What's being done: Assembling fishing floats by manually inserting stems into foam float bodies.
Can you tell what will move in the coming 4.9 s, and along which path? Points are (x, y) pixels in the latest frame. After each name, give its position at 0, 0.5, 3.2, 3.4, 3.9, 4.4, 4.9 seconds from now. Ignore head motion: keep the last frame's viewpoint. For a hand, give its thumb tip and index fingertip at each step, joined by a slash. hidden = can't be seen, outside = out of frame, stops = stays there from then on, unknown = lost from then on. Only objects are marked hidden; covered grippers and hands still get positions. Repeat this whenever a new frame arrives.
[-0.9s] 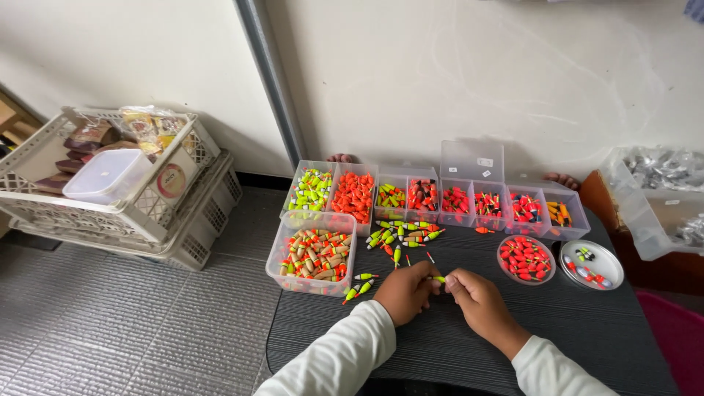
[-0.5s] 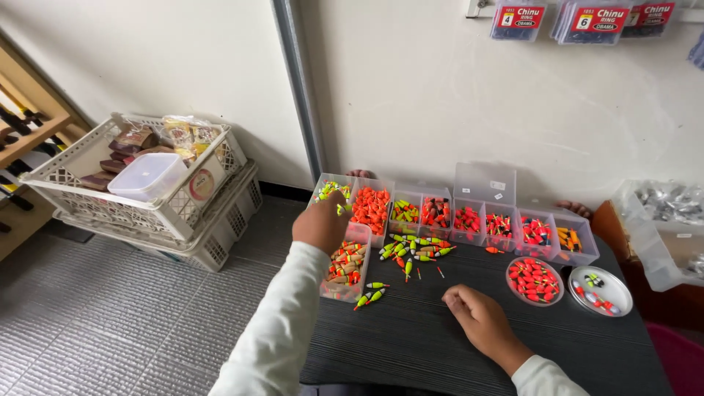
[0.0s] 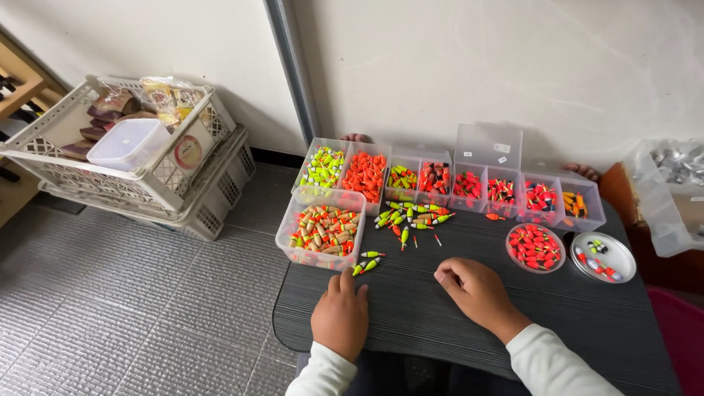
neon yellow foam float: (371, 265) (418, 276) hidden hidden hidden hidden hidden
neon yellow foam float: (359, 268) (359, 268) (442, 287) (417, 261) hidden hidden hidden
neon yellow foam float: (372, 254) (372, 254) (372, 254) (372, 254) (383, 256) (468, 255) (460, 257)
left hand: (366, 289)/(351, 271) (408, 283)/(404, 286) (420, 290)/(422, 290) (397, 267)/(398, 265) (352, 186)/(350, 172) (459, 259)/(459, 261) (451, 255)/(456, 260)
right hand: (439, 275)/(438, 280) (432, 289)/(429, 268) (438, 274)/(443, 284) (445, 269)/(439, 275) (389, 263)/(391, 255) (477, 259)/(472, 253) (468, 263)/(470, 275)

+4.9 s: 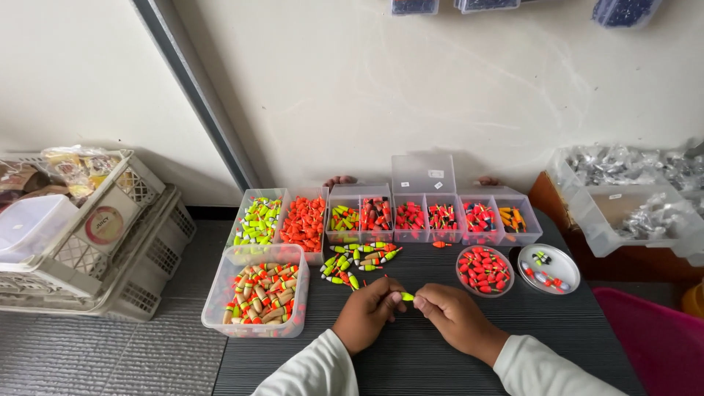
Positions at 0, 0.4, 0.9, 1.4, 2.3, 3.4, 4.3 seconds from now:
left hand: (399, 295)/(404, 299) (398, 292)/(403, 308) (400, 299)/(405, 301) (401, 299)/(406, 305) (333, 267)/(333, 257) outside/(480, 378) (399, 300)/(401, 306)
right hand: (417, 301)/(422, 314) (417, 300)/(419, 312) (417, 301)/(419, 314) (417, 300)/(418, 312) (419, 301)/(410, 301) (368, 273)/(369, 264) (415, 300)/(406, 297)

